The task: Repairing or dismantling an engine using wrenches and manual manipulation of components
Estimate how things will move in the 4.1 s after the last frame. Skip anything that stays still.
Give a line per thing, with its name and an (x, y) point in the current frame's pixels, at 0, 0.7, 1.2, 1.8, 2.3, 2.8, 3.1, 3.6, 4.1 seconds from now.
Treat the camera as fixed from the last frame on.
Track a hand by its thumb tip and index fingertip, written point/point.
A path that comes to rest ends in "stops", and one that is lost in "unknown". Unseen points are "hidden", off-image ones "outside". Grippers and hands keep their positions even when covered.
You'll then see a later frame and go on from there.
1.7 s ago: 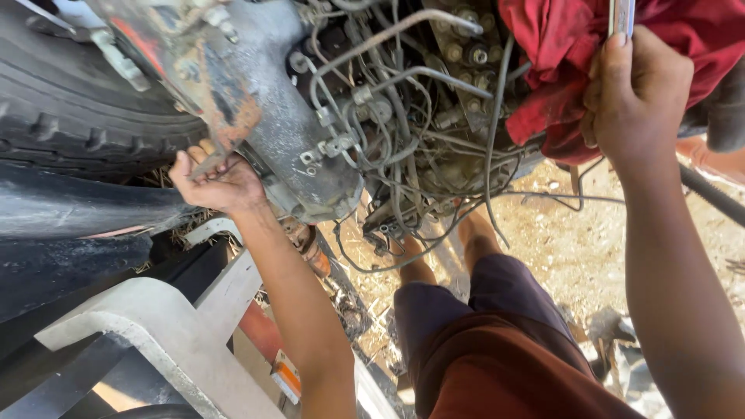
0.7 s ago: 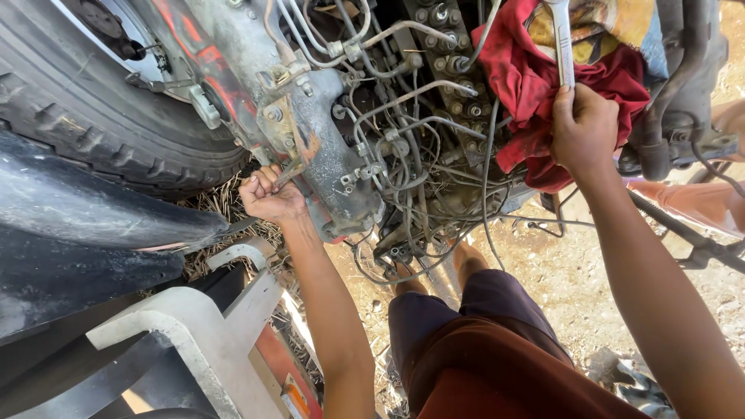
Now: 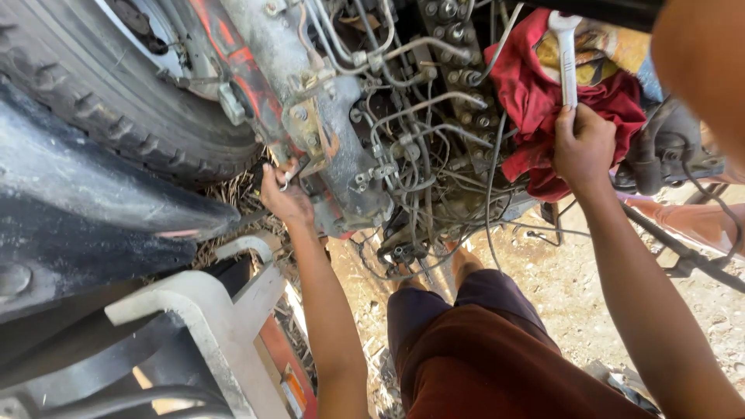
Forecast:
left hand: (265, 166)/(283, 181) (269, 169)/(279, 167) (323, 153)/(281, 168) (332, 156)/(284, 176) (333, 148)/(278, 170) (307, 165)/(279, 173) (329, 158)/(283, 177) stops
right hand: (568, 105)/(571, 135) (559, 106)/(557, 134) (559, 107)/(556, 134) (558, 107)/(554, 133) (558, 107)/(553, 132) (558, 107)/(558, 134) (557, 105)/(555, 129) (559, 106)/(558, 131) (561, 105)/(561, 131)

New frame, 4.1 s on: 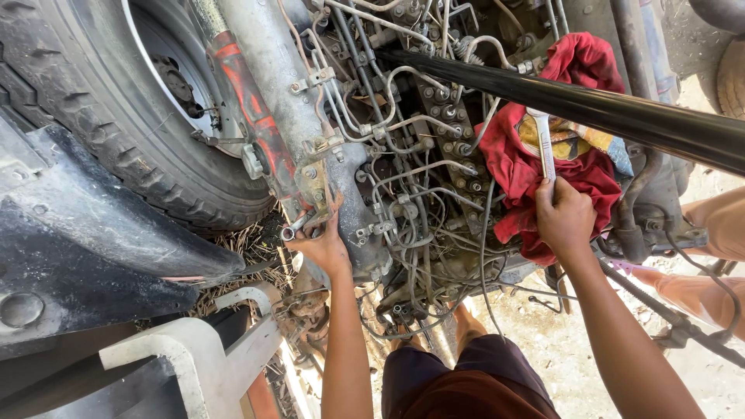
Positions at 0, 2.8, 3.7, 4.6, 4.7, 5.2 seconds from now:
large silver combination wrench: (548, 170) hidden hidden hidden hidden (551, 143)
small offset ring wrench: (300, 221) (305, 238) (306, 240) (304, 227) (317, 223) (319, 246)
left hand: (336, 215)/(291, 231) (314, 221)/(315, 227) (314, 223)/(311, 223) (308, 238)/(315, 241) (316, 221)/(319, 240) (325, 242)/(334, 244)
right hand: (544, 181)/(547, 204) (276, 238)/(295, 245) (326, 245)/(321, 232) unknown

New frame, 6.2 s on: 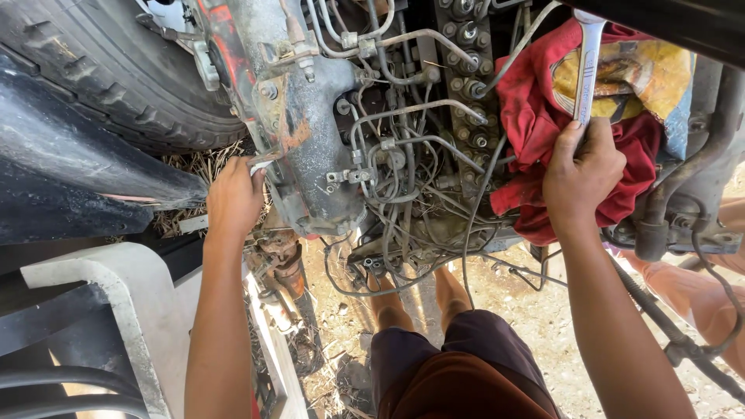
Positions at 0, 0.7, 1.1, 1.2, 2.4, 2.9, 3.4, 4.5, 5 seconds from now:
large silver combination wrench: (582, 112) (585, 112) (586, 114) (587, 113) (613, 95) (575, 72) (528, 44) hidden (572, 119)
small offset ring wrench: (263, 162) (263, 150) (264, 148) (262, 147) (275, 157) (300, 164) hidden (275, 128) (282, 121)
left hand: (258, 171)/(252, 164) (244, 170)/(253, 149) (260, 148)/(259, 150) (255, 155)/(258, 149) (279, 164)/(283, 159) (302, 169)/(311, 176) (314, 191)/(325, 190) (263, 127)/(257, 134) (269, 127)/(265, 131)
right hand: (581, 125)/(578, 149) (581, 124)/(580, 152) (582, 125)/(581, 152) (583, 125)/(580, 152) (591, 120)/(593, 154) unknown

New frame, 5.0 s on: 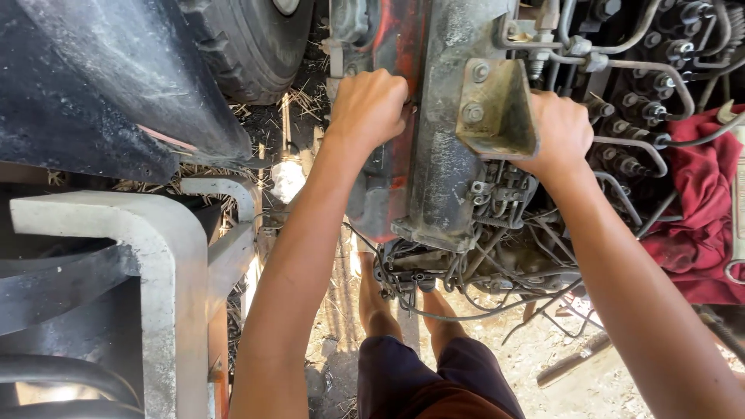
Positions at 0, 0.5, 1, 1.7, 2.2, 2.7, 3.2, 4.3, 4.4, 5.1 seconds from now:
small offset ring wrench: (410, 107) (401, 114) (387, 133) (385, 98) (382, 154) (398, 182) (381, 134) hidden hidden hidden
left hand: (391, 109)/(385, 111) (392, 113)/(378, 113) (404, 131)/(389, 134) (375, 116)/(365, 107) (393, 152)/(393, 139) (407, 186)/(415, 164) (380, 142)/(373, 135) (392, 90)/(389, 92) (394, 99)/(385, 102) (393, 177)/(396, 175)
right hand: (482, 145)/(519, 120) (510, 130)/(513, 122) (510, 126)/(508, 122) (541, 99)/(523, 109) (539, 100)/(524, 110) (527, 93)/(528, 113) (529, 94)/(532, 115) (520, 91)/(525, 100) stops

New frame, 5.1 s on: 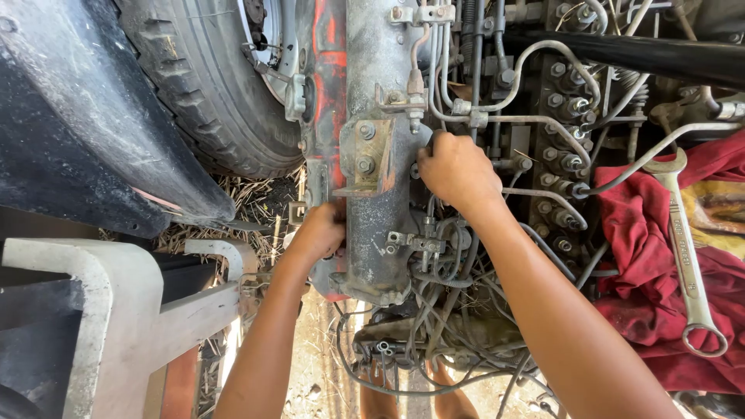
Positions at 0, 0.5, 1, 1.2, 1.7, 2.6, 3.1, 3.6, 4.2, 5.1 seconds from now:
small offset ring wrench: hidden hidden (334, 244) (327, 211) (328, 153) (331, 206) (333, 234) (316, 169) (331, 151) (325, 187)
left hand: (343, 236)/(350, 235) (339, 253)/(351, 239) (332, 255)/(343, 242) (332, 225)/(331, 220) (327, 177)/(333, 174) (358, 231)/(363, 216) (336, 252)/(351, 234) (312, 184)/(323, 188) (322, 177)/(325, 173) (325, 212)/(338, 198)

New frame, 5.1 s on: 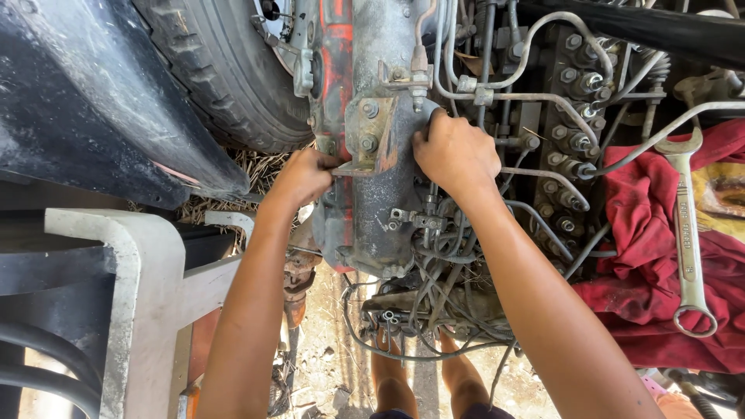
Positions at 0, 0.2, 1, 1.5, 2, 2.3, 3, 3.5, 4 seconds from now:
small offset ring wrench: (331, 164) (330, 173) (346, 203) (339, 184) (331, 163) (333, 127) (344, 202) (341, 215) (336, 148)
left hand: (330, 189)/(344, 175) (337, 196)/(345, 183) (345, 222)/(359, 217) (349, 233)/(362, 223) (328, 160)/(334, 158) (332, 135)/(334, 133) (349, 215)/(348, 190) (347, 221)/(362, 213) (339, 155)/(344, 158)
right hand: (422, 136)/(439, 135) (421, 135)/(440, 134) (425, 138)/(439, 139) (427, 134)/(440, 138) (426, 135)/(440, 137) (433, 121)/(439, 133) (428, 121)/(439, 134) (429, 126)/(441, 137) (430, 127)/(441, 137)

